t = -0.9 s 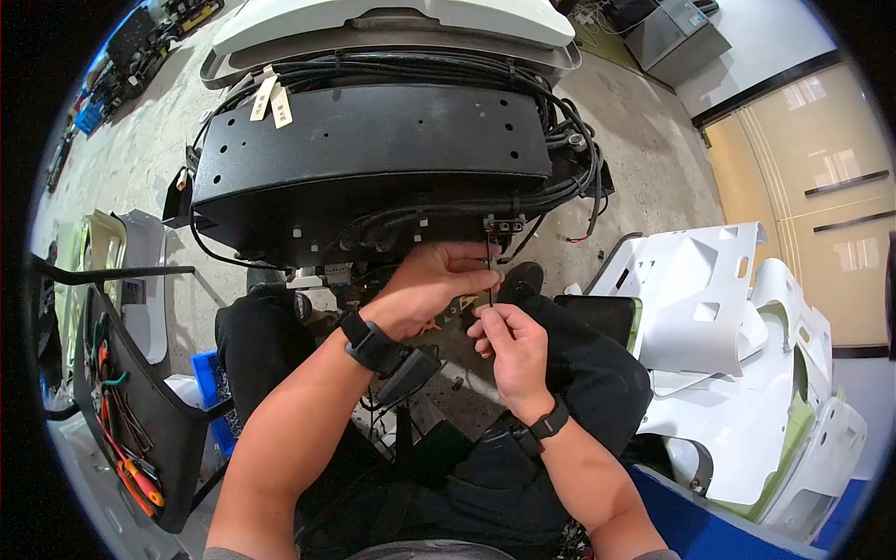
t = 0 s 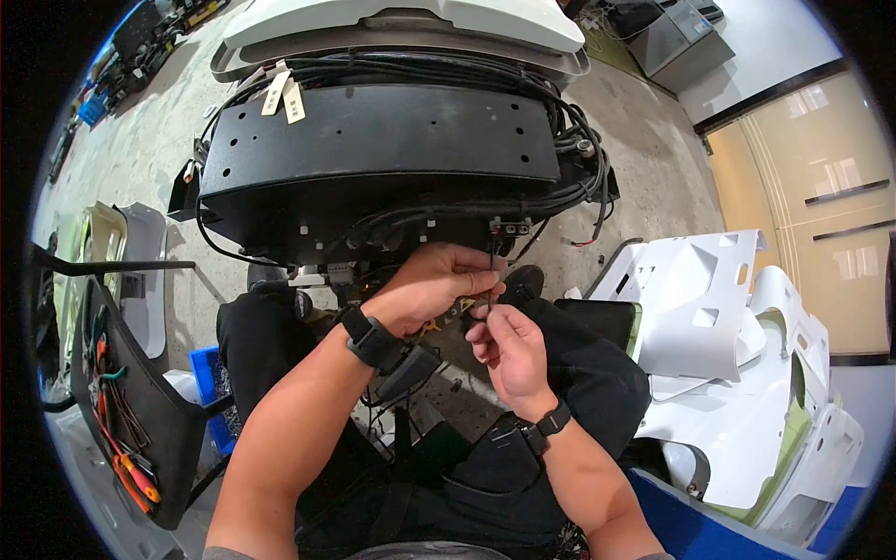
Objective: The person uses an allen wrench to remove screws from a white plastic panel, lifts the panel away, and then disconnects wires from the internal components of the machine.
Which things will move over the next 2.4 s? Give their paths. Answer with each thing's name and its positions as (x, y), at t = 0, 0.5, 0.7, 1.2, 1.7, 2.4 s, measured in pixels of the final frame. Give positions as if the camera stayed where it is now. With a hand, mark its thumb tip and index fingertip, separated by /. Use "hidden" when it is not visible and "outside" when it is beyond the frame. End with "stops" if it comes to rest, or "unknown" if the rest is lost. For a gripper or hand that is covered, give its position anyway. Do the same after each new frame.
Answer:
left hand: (496, 279)/(500, 272) (501, 285)/(497, 270) (499, 283)/(497, 267) (502, 281)/(504, 269) (498, 283)/(497, 269) (486, 247)/(494, 245)
right hand: (498, 309)/(479, 314) (499, 308)/(486, 314) (526, 297)/(506, 307) (492, 313)/(479, 316) (534, 294)/(511, 312) (491, 308)/(475, 315)

